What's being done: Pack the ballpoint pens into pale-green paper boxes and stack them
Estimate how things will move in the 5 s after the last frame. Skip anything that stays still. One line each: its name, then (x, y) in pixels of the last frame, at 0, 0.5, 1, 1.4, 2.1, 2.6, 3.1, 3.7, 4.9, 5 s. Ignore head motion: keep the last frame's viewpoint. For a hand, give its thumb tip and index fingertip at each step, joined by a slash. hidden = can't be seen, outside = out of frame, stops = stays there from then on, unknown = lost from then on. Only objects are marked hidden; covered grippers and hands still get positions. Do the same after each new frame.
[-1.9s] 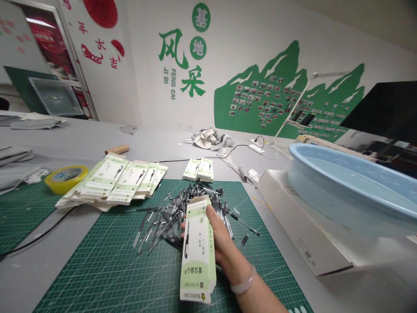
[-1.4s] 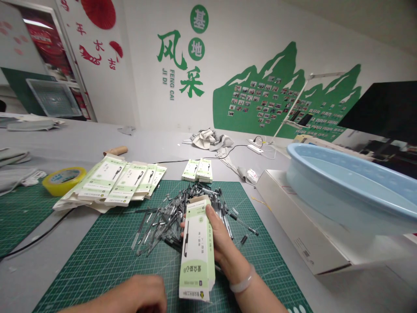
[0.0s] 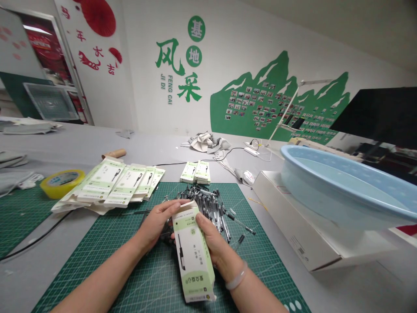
pale-green pen box: (193, 251) (194, 254) (196, 254) (200, 247) (187, 160) (194, 166) (190, 169) stops
pale-green pen box: (125, 185) (125, 185) (125, 185) (125, 185) (125, 185) (125, 185) (123, 175) (163, 190) (200, 238) (198, 241)
left hand: (181, 205)/(188, 203) (183, 211)/(187, 209) (183, 211)/(190, 211) (183, 208)/(188, 198) (184, 174)/(175, 167) (195, 170)/(187, 168) (143, 181)/(135, 173) (166, 190)/(163, 178) (182, 208)/(185, 196) (191, 209)/(189, 189)
right hand: (198, 214)/(185, 210) (197, 216)/(183, 211) (200, 210)/(182, 211) (203, 205)/(178, 219) (219, 196)/(204, 199) (211, 202)/(199, 202) (206, 205)/(198, 204) (203, 209)/(196, 204) (187, 236)/(201, 195) (182, 242)/(203, 193)

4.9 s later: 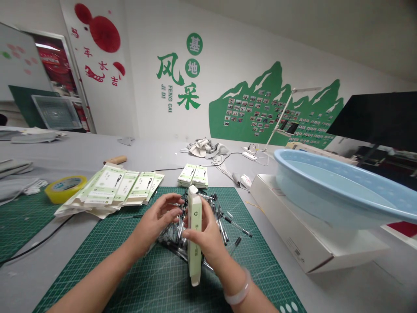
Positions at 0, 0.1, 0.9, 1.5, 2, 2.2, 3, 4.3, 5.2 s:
pale-green pen box: (195, 235) (192, 237) (187, 248) (194, 238) (221, 218) hidden hidden (216, 220) (227, 209)
pile of black ballpoint pens: (182, 226) (182, 226) (182, 226) (182, 226) (183, 223) (185, 217) (185, 219) (179, 213) (180, 216)
left hand: (179, 208)/(182, 197) (186, 208)/(186, 191) (179, 214)/(181, 216) (175, 203)/(177, 189) (180, 304)/(203, 283) (189, 260)/(206, 251) (137, 250)/(137, 214) (190, 246)/(206, 240) (222, 264)/(233, 245)
right hand: (183, 233)/(197, 196) (178, 239)/(199, 194) (171, 243)/(191, 201) (186, 223)/(203, 197) (225, 198)/(231, 190) unknown

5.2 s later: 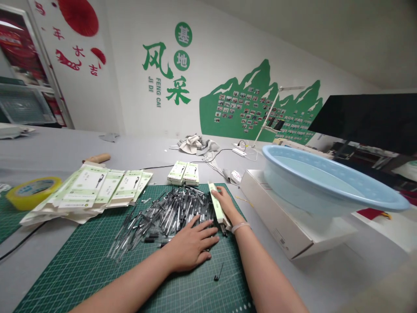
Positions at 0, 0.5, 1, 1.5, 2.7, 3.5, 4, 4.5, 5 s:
pale-green pen box: (218, 205) (216, 206) (217, 208) (219, 207) (185, 236) (180, 231) (179, 235) (178, 242) (178, 250)
pile of black ballpoint pens: (169, 216) (171, 218) (169, 216) (169, 217) (161, 220) stops
left hand: (212, 260)/(224, 241) (217, 282)/(228, 272) (203, 255)/(218, 245) (204, 254)/(217, 247) (176, 195)/(177, 187) (176, 199)/(174, 191) (173, 196)/(177, 191) (172, 198)/(175, 194) (173, 202)/(174, 204)
right hand: (215, 191)/(216, 189) (213, 189)/(211, 189) (215, 189)/(212, 190) (220, 188)/(215, 190) (195, 211)/(177, 208) (186, 211)/(195, 191) (182, 214)/(189, 196) (180, 218)/(180, 204) (177, 231)/(163, 234)

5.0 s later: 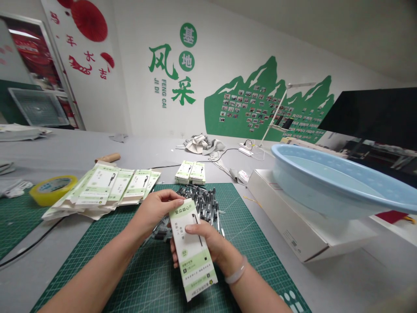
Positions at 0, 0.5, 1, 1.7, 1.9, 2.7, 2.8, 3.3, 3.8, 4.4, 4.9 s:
pale-green pen box: (192, 248) (201, 241) (191, 196) (187, 166) stops
pale-green pen box: (137, 184) (137, 184) (137, 184) (137, 184) (137, 184) (150, 175) (170, 189) (194, 216) (200, 219) (191, 222) (186, 238)
left hand: (184, 201)/(183, 203) (187, 216)/(196, 190) (165, 200)/(174, 178) (190, 171)/(181, 165) (168, 172)/(158, 162) (147, 184)/(143, 174) (162, 190)/(160, 182) (184, 213)/(191, 210) (192, 227)/(196, 218) (186, 202)/(183, 193) (181, 199)/(175, 185)
right hand: (188, 230)/(173, 232) (199, 218)/(181, 229) (207, 200)/(179, 222) (198, 210)/(180, 217) (200, 208)/(182, 213) (198, 209)/(189, 204) (201, 207)/(195, 198) (207, 209)/(203, 196) (206, 204)/(201, 197) (197, 210)/(205, 193) (196, 211)/(202, 195)

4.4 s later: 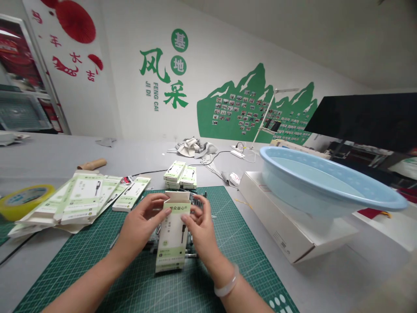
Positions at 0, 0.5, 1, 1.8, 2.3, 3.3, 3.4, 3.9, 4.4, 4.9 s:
pale-green pen box: (174, 232) (168, 250) (172, 258) (173, 261) (178, 260) (184, 248) (182, 194) (195, 168) (191, 171) (189, 172)
pale-green pen box: (132, 193) (132, 193) (132, 193) (132, 193) (132, 193) (132, 193) (132, 193) (132, 193) (132, 193) (143, 185)
left hand: (172, 210)/(169, 200) (166, 207)/(161, 191) (160, 201)/(171, 200) (167, 210)/(171, 204) (169, 217)/(177, 206) (157, 230)/(168, 216) (162, 198)/(167, 191) (194, 176)/(196, 173) (197, 181)/(198, 179) (148, 190)/(139, 187)
right hand: (183, 217)/(193, 198) (182, 218)/(190, 201) (171, 248)/(160, 246) (168, 250)/(161, 243) (175, 240)/(162, 241) (203, 208)/(170, 236) (205, 200)/(173, 226) (195, 206)/(171, 228) (195, 210)/(172, 228) (190, 216)/(168, 232)

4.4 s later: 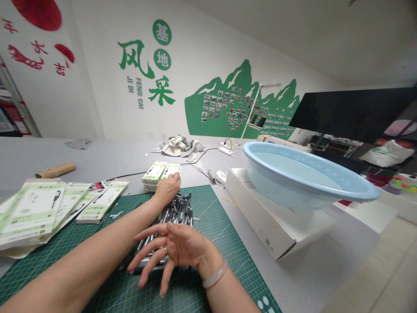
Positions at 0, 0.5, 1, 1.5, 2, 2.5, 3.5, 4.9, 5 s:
pale-green pen box: (103, 201) (109, 192) (93, 198) (103, 222) (117, 250) (142, 223) (118, 235) (87, 281) (89, 281)
left hand: (177, 182)/(180, 180) (121, 196)/(110, 194) (101, 207)/(98, 202) (120, 219)/(133, 209) (139, 238)/(153, 232) (144, 233)/(147, 220) (128, 215)/(136, 211) (153, 266)/(168, 227) (153, 269)/(170, 228)
right hand: (167, 218)/(137, 243) (160, 225)/(134, 247) (158, 226)/(138, 239) (153, 229)/(150, 214) (160, 223)/(158, 215) (157, 227)/(167, 206) (164, 218)/(172, 205) (166, 218)/(177, 196) (164, 220)/(176, 198)

